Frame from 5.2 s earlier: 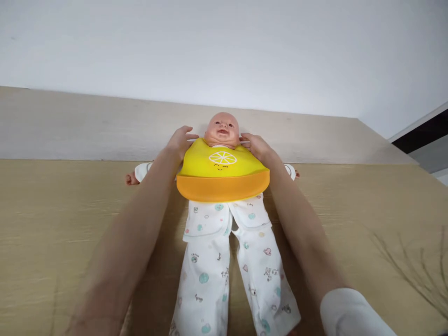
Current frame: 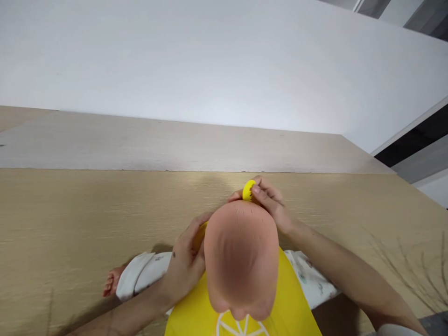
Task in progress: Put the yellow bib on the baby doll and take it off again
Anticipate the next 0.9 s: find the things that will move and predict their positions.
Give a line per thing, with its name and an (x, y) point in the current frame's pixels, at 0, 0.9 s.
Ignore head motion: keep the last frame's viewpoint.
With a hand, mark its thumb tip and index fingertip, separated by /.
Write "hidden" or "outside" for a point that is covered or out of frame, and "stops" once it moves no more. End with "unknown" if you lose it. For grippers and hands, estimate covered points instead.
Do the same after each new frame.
baby doll in white pajamas: (242, 266) (237, 237)
yellow bib with orange pocket: (242, 325) (235, 308)
left hand: (214, 238)/(218, 216) (204, 232)/(218, 221)

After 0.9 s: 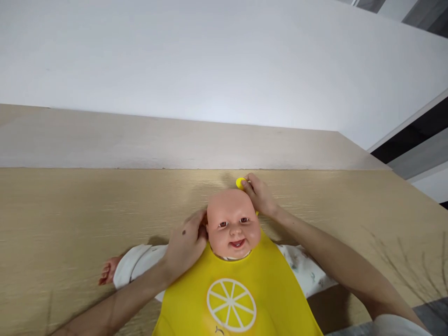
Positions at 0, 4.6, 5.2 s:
baby doll in white pajamas: (234, 233) (246, 324) outside
yellow bib with orange pocket: (232, 303) (369, 230) (369, 230)
right hand: (243, 181)/(245, 187) (267, 250)/(247, 218) (252, 257)/(234, 221)

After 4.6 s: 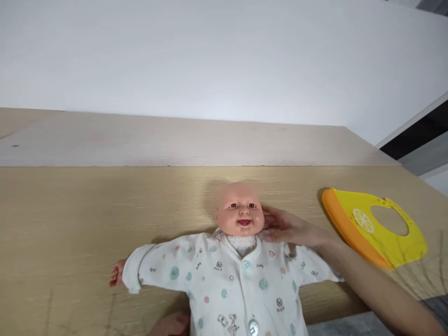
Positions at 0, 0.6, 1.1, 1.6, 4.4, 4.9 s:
baby doll in white pajamas: (245, 308) (252, 318) (256, 308) (238, 238) (223, 176) (224, 177)
right hand: (266, 242)/(248, 213) (252, 247)/(236, 215) (264, 209)/(260, 186) (245, 167)/(246, 143) (225, 141)/(223, 140) (244, 143)/(244, 141)

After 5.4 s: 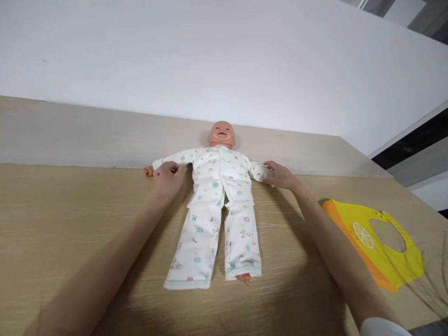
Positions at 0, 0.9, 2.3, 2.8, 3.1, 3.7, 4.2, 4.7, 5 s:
left hand: (182, 166)/(179, 175) (177, 174)/(181, 169) (187, 180)/(186, 181) (197, 208)/(190, 202) (204, 200)/(211, 198) (216, 206)/(212, 212) (184, 193)/(183, 200) unknown
right hand: (266, 179)/(264, 164) (208, 254)/(212, 253) outside (249, 201)/(251, 200) (246, 201)/(243, 203) (234, 207)/(241, 211) (257, 192)/(257, 194) (258, 197)/(260, 199) (276, 177)/(279, 180)

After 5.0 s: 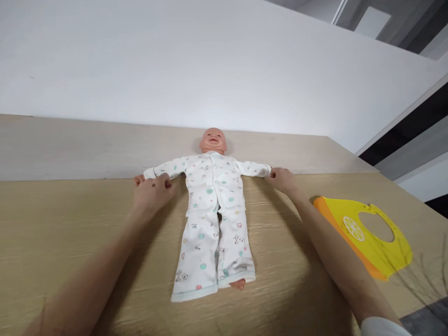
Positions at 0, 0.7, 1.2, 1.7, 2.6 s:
left hand: (168, 186)/(166, 188) (149, 178)/(145, 179) (139, 176)/(134, 176) unknown
right hand: (268, 178)/(271, 182) (272, 169)/(273, 172) (274, 171)/(275, 172) (270, 178)/(274, 185) (255, 295)/(258, 284)

